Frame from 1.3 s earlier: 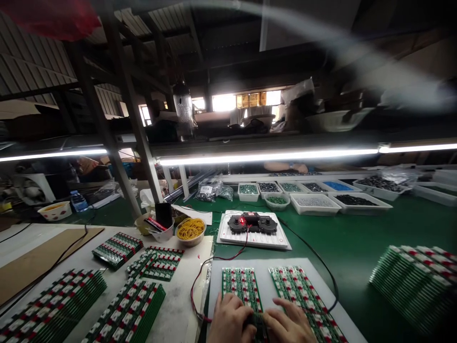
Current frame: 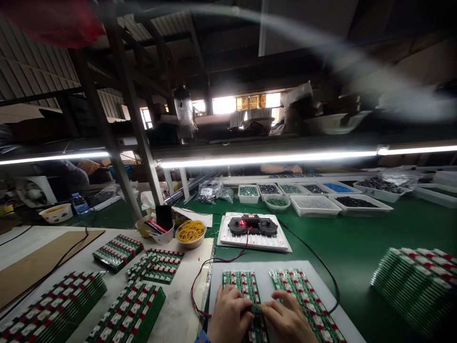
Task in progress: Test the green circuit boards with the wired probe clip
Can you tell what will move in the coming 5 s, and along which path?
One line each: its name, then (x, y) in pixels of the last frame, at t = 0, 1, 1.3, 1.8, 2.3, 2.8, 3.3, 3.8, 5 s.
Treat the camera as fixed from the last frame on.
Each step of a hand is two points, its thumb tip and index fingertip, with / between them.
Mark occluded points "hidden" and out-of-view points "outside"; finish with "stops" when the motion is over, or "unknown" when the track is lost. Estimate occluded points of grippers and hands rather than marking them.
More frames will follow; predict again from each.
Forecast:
wired probe clip: (256, 310) (255, 310) (256, 309) (256, 310) (254, 296) (254, 299) (253, 297) (253, 299) (252, 285)
left hand: (247, 314)/(254, 308) (247, 317)/(251, 305) (247, 316)/(252, 306) (247, 313)/(254, 309) (246, 298)/(253, 295) (247, 302)/(254, 298) (247, 304)/(252, 296) (244, 306)/(251, 297) (246, 288)/(252, 288)
right hand: (269, 312)/(260, 310) (269, 312)/(261, 307) (270, 312)/(261, 307) (270, 308)/(263, 314) (268, 296)/(259, 300) (270, 300)/(259, 303) (267, 301)/(256, 295) (268, 303)/(257, 297) (264, 288)/(256, 292)

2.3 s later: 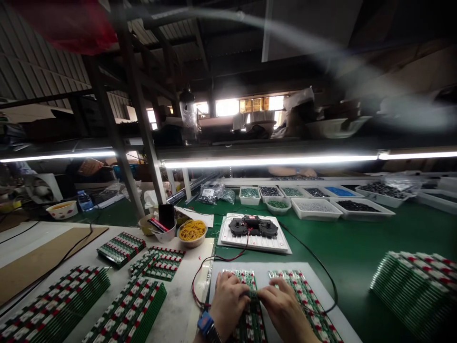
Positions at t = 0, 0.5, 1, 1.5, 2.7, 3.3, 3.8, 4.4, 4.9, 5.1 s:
wired probe clip: (253, 294) (253, 297) (253, 295) (252, 297) (252, 284) stops
left hand: (245, 296)/(253, 293) (246, 300)/(253, 297) (246, 302)/(251, 294) (243, 303)/(250, 295) (245, 286)/(251, 286) (245, 290)/(252, 283) stops
right hand: (267, 295)/(258, 298) (269, 299)/(258, 301) (266, 300)/(255, 293) (266, 302)/(256, 295) (264, 287)/(255, 290) (264, 289)/(256, 293) (264, 289)/(257, 294) (262, 293)/(251, 289) (262, 292)/(250, 286) (265, 290)/(255, 286)

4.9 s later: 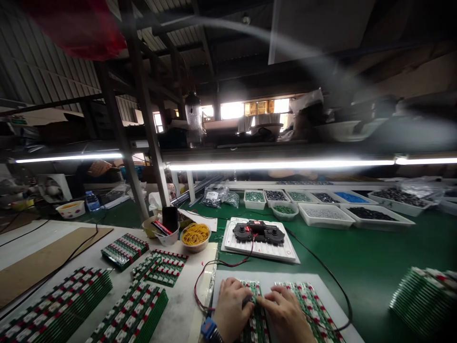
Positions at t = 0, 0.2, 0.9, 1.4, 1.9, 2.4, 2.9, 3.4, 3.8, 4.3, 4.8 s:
wired probe clip: (254, 300) (256, 299) (257, 300) (256, 287) (255, 291) (255, 290) (254, 287) (255, 287) (255, 287) (254, 282) (254, 283)
left hand: (250, 303)/(256, 298) (251, 304)/(256, 298) (252, 301)/(257, 300) (252, 289)/(255, 286) (250, 292)/(256, 289) (249, 293)/(255, 288) (249, 292)/(256, 289) (249, 292)/(254, 289) (249, 293)/(254, 289) (248, 282)/(254, 278) (248, 284)/(254, 280)
right hand: (269, 306)/(256, 298) (272, 304)/(261, 299) (270, 301)/(264, 307) (269, 288)/(260, 292) (268, 292)/(263, 299) (267, 295)/(255, 293) (268, 293)/(257, 291) (267, 292)/(258, 293) (270, 293)/(261, 296) (271, 288)/(257, 281) (270, 289)/(256, 285)

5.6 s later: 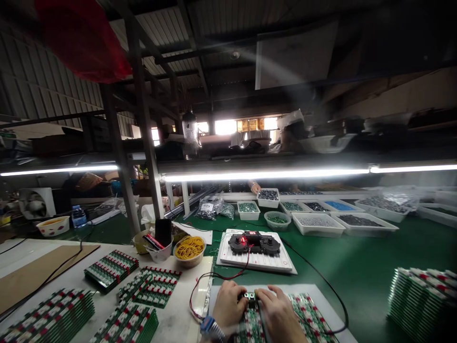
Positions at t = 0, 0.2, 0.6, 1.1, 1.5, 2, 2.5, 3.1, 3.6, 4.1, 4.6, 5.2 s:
wired probe clip: (250, 296) (249, 296) (250, 296) (251, 296) (247, 288) (241, 295) (240, 297) (239, 296) (239, 296) (240, 295) (239, 296) (242, 300)
left hand: (244, 299)/(248, 294) (244, 298)/(248, 294) (244, 298)/(248, 290) (247, 297)/(250, 293) (242, 289)/(246, 284) (233, 297)/(239, 291) (234, 297)/(239, 293) (234, 297)/(238, 293) (234, 297)/(238, 293) (235, 295)/(239, 295) (234, 295)/(238, 295) (235, 300)/(240, 295)
right hand: (267, 303)/(254, 291) (266, 302)/(253, 292) (268, 304)/(254, 293) (264, 298)/(254, 301) (258, 289)/(251, 294) (252, 295)/(244, 299) (252, 295)/(248, 307) (250, 295)/(240, 297) (239, 288)/(245, 291) (250, 296)/(246, 301) (250, 295)/(247, 304) (256, 298)/(246, 303)

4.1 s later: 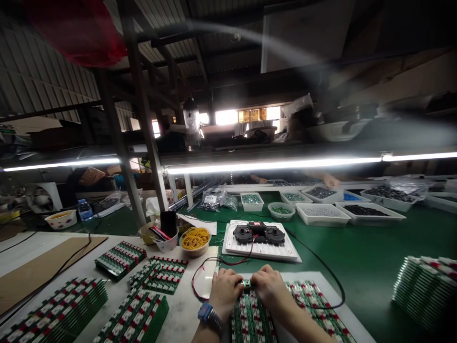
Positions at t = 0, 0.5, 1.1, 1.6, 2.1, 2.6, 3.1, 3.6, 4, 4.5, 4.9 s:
wired probe clip: (246, 283) (246, 284) (249, 288) (248, 292) (245, 293) (247, 290) (247, 291) (247, 292) (248, 290) (249, 301) (250, 303)
left hand: (241, 283)/(245, 283) (240, 283)/(245, 282) (241, 288)/(246, 283) (242, 295)/(246, 289) (242, 295)/(246, 290) (242, 297)/(246, 291) (241, 295)/(247, 290) (242, 295)/(247, 291) (241, 294)/(246, 289) (243, 309)/(246, 302) (245, 308)/(247, 301)
right hand: (256, 284)/(252, 288) (256, 282)/(253, 291) (262, 286)/(253, 290) (259, 289)/(257, 299) (254, 292)/(248, 295) (265, 296)/(251, 294) (265, 297)/(251, 295) (264, 297)/(252, 300) (260, 292)/(254, 298) (263, 300)/(260, 313) (263, 305)/(253, 311)

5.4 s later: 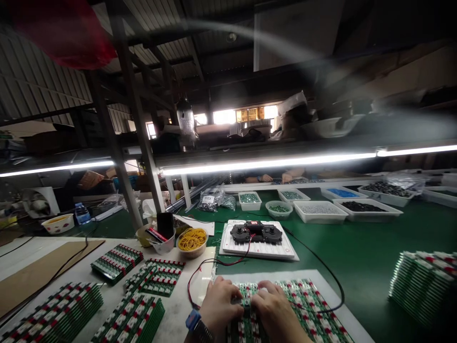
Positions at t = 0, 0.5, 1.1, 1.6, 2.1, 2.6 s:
wired probe clip: (246, 303) (246, 303) (248, 312) stops
left hand: (241, 311)/(244, 303) (242, 308)/(243, 303) (244, 320)/(245, 310) (246, 325)/(246, 313) (239, 321)/(244, 313) (235, 321)/(242, 310)
right hand: (259, 302)/(255, 310) (259, 301)/(256, 314) (264, 312)/(253, 318) (262, 313)/(258, 329) (260, 319)/(247, 314) (265, 317)/(252, 312)

